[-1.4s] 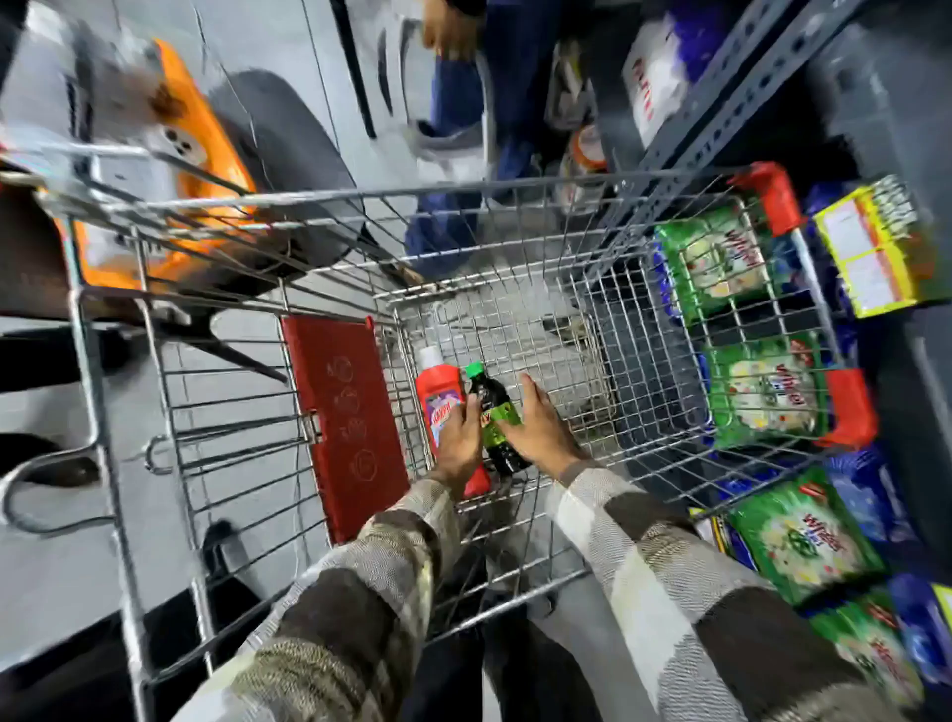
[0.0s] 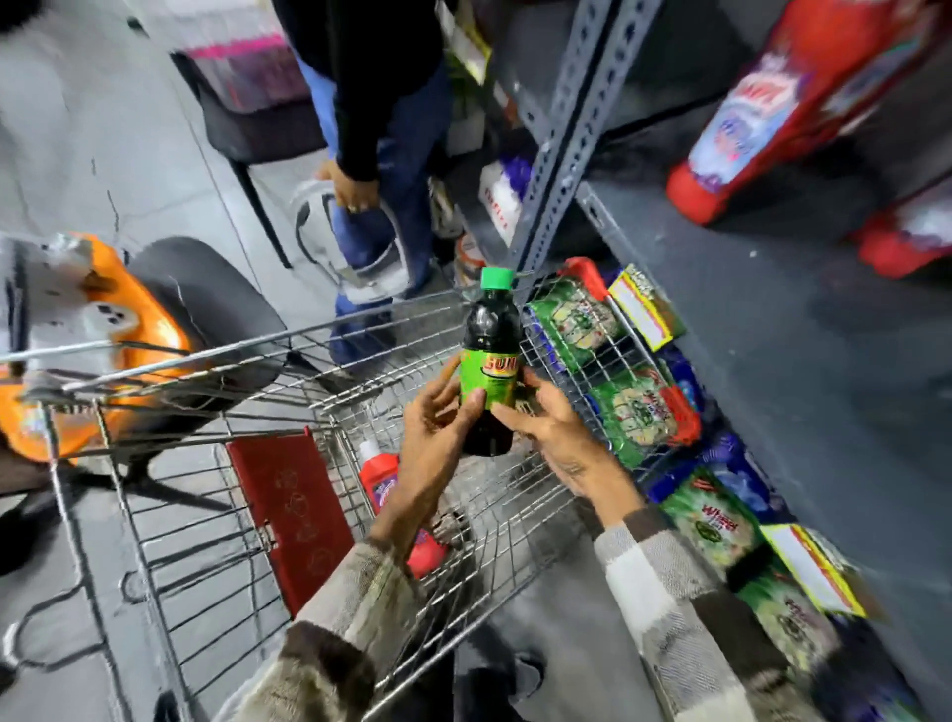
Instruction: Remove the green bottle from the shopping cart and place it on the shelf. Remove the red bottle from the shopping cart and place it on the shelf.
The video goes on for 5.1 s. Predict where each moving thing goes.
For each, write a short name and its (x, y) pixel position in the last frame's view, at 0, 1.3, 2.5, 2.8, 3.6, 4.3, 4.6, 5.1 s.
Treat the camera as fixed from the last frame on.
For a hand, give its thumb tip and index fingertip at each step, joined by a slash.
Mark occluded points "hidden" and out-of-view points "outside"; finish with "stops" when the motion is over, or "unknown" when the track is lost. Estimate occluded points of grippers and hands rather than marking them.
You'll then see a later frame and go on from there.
dark bottle with green cap and label: (489, 365) outside hidden hidden hidden outside stops
red Harpic bottle with white cap: (393, 499) (393, 499) (393, 499) (390, 499) (399, 487) (467, 420) (564, 415) (907, 260)
left hand: (481, 399)/(469, 359) (951, 492)/outside (384, 478)/(387, 471) (384, 525)/(395, 535) (400, 501)/(395, 503) (439, 425)/(445, 409) (516, 408)/(523, 392) (814, 274)/(851, 235)
right hand: (489, 415)/(498, 376) (937, 503)/outside (416, 463)/(426, 429) (406, 515)/(410, 487) (410, 503)/(422, 487) (491, 409)/(475, 401) (571, 408)/(553, 390) (830, 315)/(896, 281)

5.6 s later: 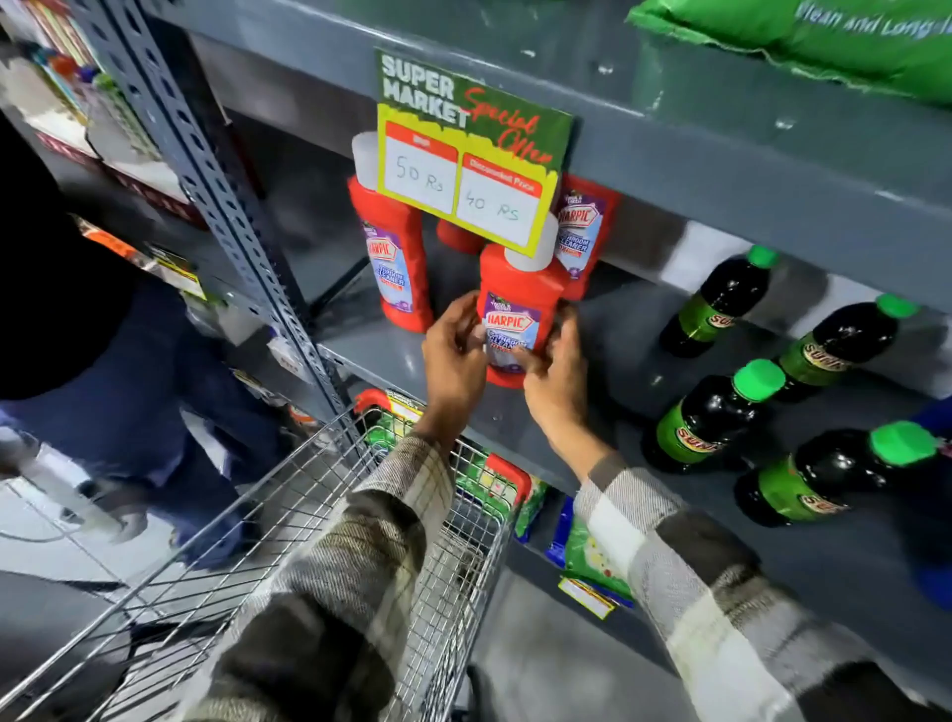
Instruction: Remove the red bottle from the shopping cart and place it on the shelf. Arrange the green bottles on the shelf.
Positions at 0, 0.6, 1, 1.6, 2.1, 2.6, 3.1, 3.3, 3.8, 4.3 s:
dark bottle with green cap and label: (707, 420) (707, 420) (707, 420) (707, 420) (707, 420) (707, 420) (698, 410) (695, 407) (687, 402) (692, 409)
left hand: (480, 335)/(489, 295) (440, 323)/(363, 305) (433, 319)/(377, 298) (429, 316)/(370, 301) (437, 316)/(370, 299) (565, 446)/(523, 414) (729, 478)/(659, 422) (713, 470)/(659, 429) (698, 461)/(650, 424) (732, 478)/(635, 419)
right hand: (520, 356)/(550, 306) (492, 391)/(509, 366) (491, 382)/(512, 366) (494, 375)/(517, 359) (498, 376)/(523, 355) (575, 467)/(599, 435) (724, 493)/(820, 485) (736, 490)/(808, 487) (739, 489)/(809, 502) (747, 531)/(857, 515)

